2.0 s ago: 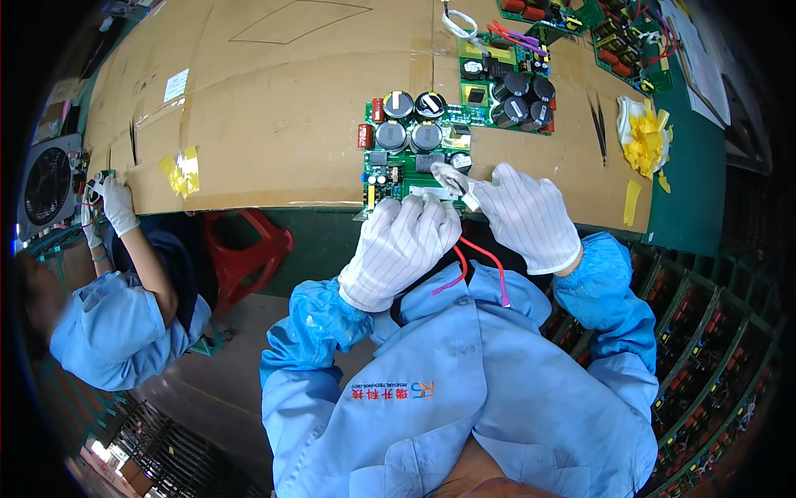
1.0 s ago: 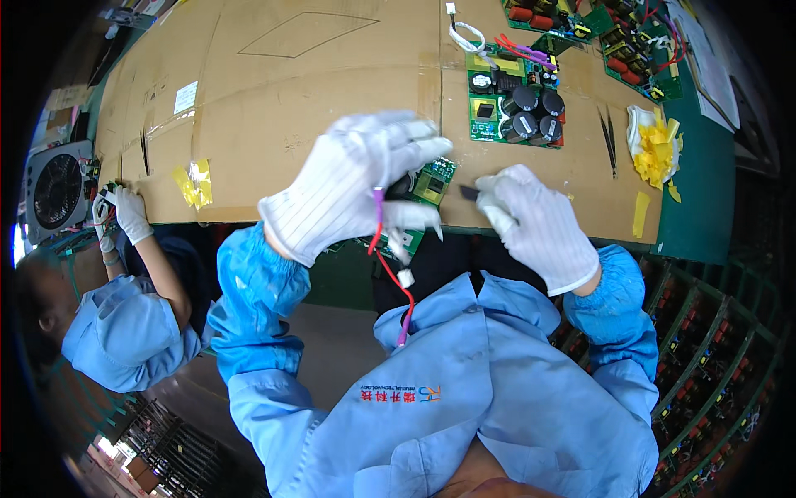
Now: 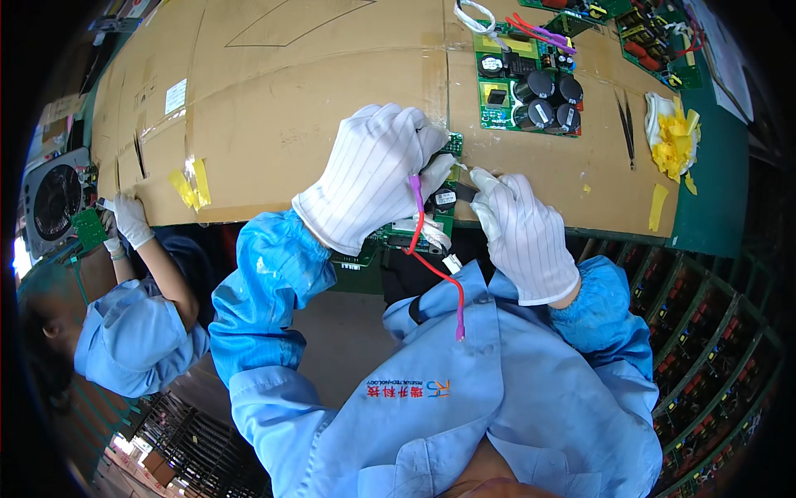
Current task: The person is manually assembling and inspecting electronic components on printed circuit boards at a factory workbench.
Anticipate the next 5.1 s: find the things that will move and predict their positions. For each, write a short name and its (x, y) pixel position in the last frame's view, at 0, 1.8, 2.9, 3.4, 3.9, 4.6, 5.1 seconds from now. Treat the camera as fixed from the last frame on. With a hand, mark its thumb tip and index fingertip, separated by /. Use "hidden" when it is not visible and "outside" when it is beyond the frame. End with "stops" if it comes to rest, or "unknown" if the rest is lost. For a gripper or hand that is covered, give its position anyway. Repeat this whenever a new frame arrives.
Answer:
green circuit board with capacitors and wires: (404, 202) (406, 192) (419, 152) (422, 144) stops
flat blade tool with white handle: (466, 193) hidden (656, 152) stops
left hand: (440, 163)/(435, 139) (434, 177)/(433, 124) (413, 200)/(387, 128) (421, 214)/(379, 147) (414, 212)/(368, 141) (417, 221)/(371, 144) (417, 223)/(371, 144)
right hand: (479, 207)/(480, 181) (649, 190)/(667, 166) (587, 206)/(571, 177) (481, 196)/(479, 186) (478, 210)/(459, 179) (477, 207)/(468, 185) (481, 202)/(472, 186)

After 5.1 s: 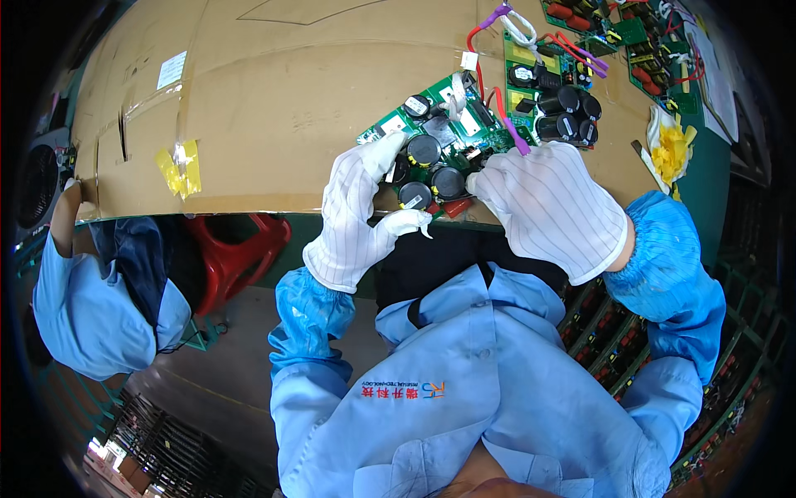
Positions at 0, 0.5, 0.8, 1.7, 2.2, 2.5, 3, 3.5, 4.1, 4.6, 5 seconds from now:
green circuit board with capacitors and wires: (444, 143) (379, 123) (242, 49) (233, 59) stops
green circuit board with capacitors and wires: (550, 92) (550, 92) (550, 92) (539, 109) (527, 130) (519, 131) (525, 136) (527, 133) (532, 134) stops
black tweezers: hidden (671, 205) (651, 223) (635, 192) (586, 203) (570, 187) (552, 212) (532, 209) (539, 208) hidden hidden
long strip of yellow tape: hidden hidden (515, 57) (507, 79) (492, 96) (494, 97) (516, 102) (532, 107) (541, 108) (544, 110) (551, 113)
left hand: (436, 223)/(398, 137) (355, 156)/(299, 119) (223, 61)/(203, 59) (548, 175)/(580, 112) (505, 213)/(536, 129) (540, 211)/(554, 141) (522, 205)/(544, 134) (515, 206)/(542, 134) (503, 200)/(550, 135) (497, 207)/(549, 142) (503, 210)/(553, 137)
right hand: (503, 205)/(497, 189) (669, 216)/(672, 207) (653, 230)/(652, 230) (637, 199)/(644, 189) (595, 217)/(602, 195) (598, 204)/(594, 181) (577, 208)/(570, 193) (551, 208)/(547, 197) (551, 219)/(551, 205) (580, 201)/(568, 172) (582, 203)/(575, 181)

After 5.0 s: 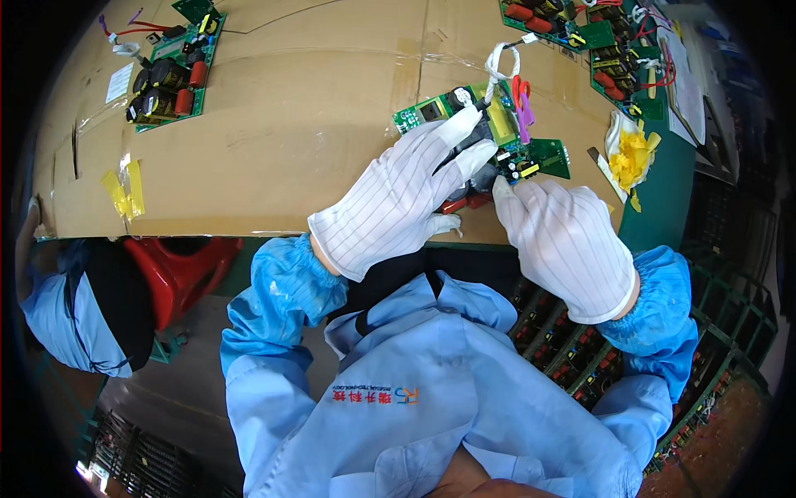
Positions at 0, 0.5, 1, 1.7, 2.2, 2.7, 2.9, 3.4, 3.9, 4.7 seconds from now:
black tweezers: hidden hidden hidden hidden hidden hidden (519, 183) (509, 187) (584, 209) (635, 227)
left hand: (443, 224)/(497, 150) (455, 213)/(494, 146) (449, 222)/(489, 144) (438, 225)/(488, 143) (439, 226)/(486, 144) (440, 229)/(481, 146) (441, 230)/(480, 146) (441, 231)/(481, 148) (437, 231)/(479, 148) (474, 207)/(496, 163)
right hand: (527, 218)/(520, 196) (501, 211)/(507, 207) (524, 213)/(520, 195) (510, 212)/(512, 198) (505, 184)/(514, 180) (503, 205)/(510, 191) (514, 202)/(532, 190) (514, 207)/(519, 195) (509, 197)/(514, 189) (632, 239)/(632, 233)

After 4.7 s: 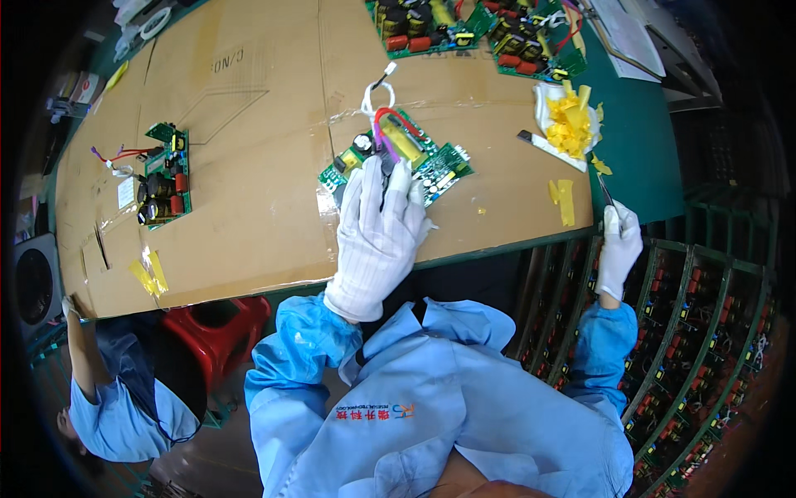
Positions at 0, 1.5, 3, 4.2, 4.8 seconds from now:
green circuit board with capacitors and wires: (391, 172) (365, 178) (358, 200) stops
black tweezers: (606, 193) (592, 179) stops
flat blade tool with white handle: (552, 149) (490, 194) hidden (429, 219) hidden
long strip of yellow tape: (402, 142) hidden (382, 224) (382, 224) (370, 220)
left hand: (421, 230)/(417, 186) (416, 227)/(417, 187) (394, 242)/(399, 237) (397, 249)/(406, 239) (404, 252)/(405, 237)
right hand: (611, 207)/(612, 200) (431, 143)/(411, 147) (445, 244)/(435, 212) (460, 230)/(426, 205) (442, 221)/(391, 210)

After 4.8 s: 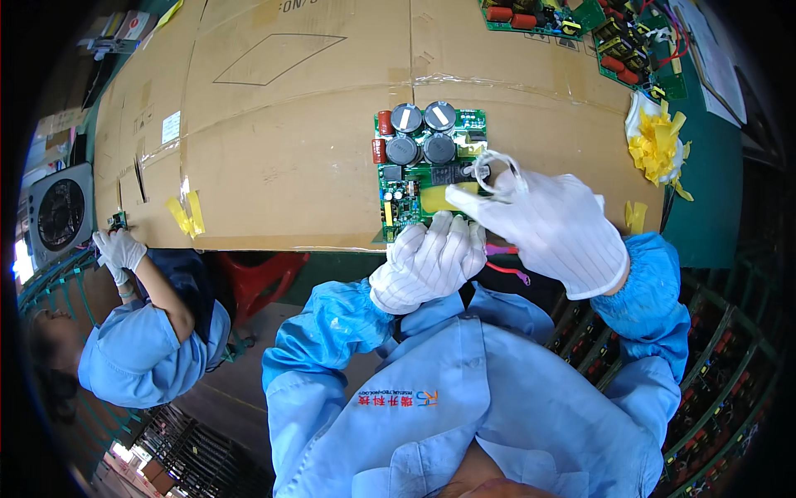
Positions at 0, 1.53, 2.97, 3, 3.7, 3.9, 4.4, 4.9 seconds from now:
flat blade tool with white handle: hidden (490, 145) (558, 149) (573, 155) (555, 202) (537, 196) (493, 183) hidden
small piece of yellow tape: (473, 148) (469, 148) (528, 121) (544, 124) hidden hidden hidden hidden
left hand: (470, 238)/(475, 224) (466, 214)/(470, 193) (470, 227)/(480, 192) (471, 233)/(482, 192) (482, 174)/(493, 141) (483, 158)/(487, 134) (488, 159)/(485, 136) (490, 155)/(483, 138)
right hand: (519, 217)/(469, 194) (513, 181)/(497, 148) (566, 166)/(543, 131) (580, 168)/(562, 131) (562, 217)/(565, 196) (513, 214)/(508, 193) (524, 212)/(501, 188) (528, 218)/(494, 190)

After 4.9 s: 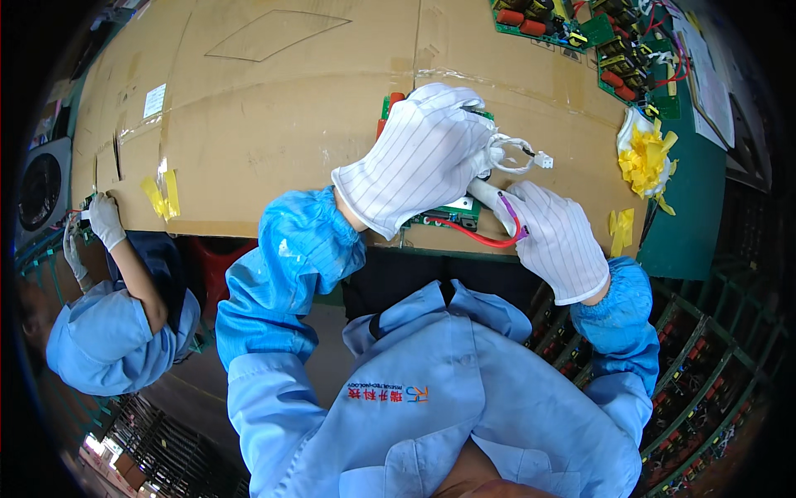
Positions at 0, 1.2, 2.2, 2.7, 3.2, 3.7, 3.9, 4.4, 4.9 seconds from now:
green circuit board with capacitors and wires: (434, 166) (439, 164) (206, 39) (198, 31) stops
flat blade tool with white handle: hidden hidden hidden (615, 221) (612, 243) hidden hidden hidden hidden
joined pair of green circuit boards: (542, 16) (542, 16) (542, 16) (542, 16) outside (373, 28) (350, 19) (349, 9) (360, 3)
joined pair of green circuit boards: (632, 60) (632, 60) (632, 60) (632, 60) (632, 60) (629, 45) (637, 32) outside outside
left hand: (488, 155)/(481, 137) (492, 150)/(487, 130) (178, 19)/(175, 29) outside (522, 37)/outside (376, 75)/(366, 40) (367, 56)/(349, 29) (367, 44)/(339, 11) (360, 32)/(340, 5)
right hand: (516, 220)/(486, 189) (540, 202)/(526, 175) (630, 257)/(651, 233) (607, 242)/(622, 222) (609, 235)/(627, 216) (589, 41)/(622, 48) (619, 14)/(641, 31) outside outside

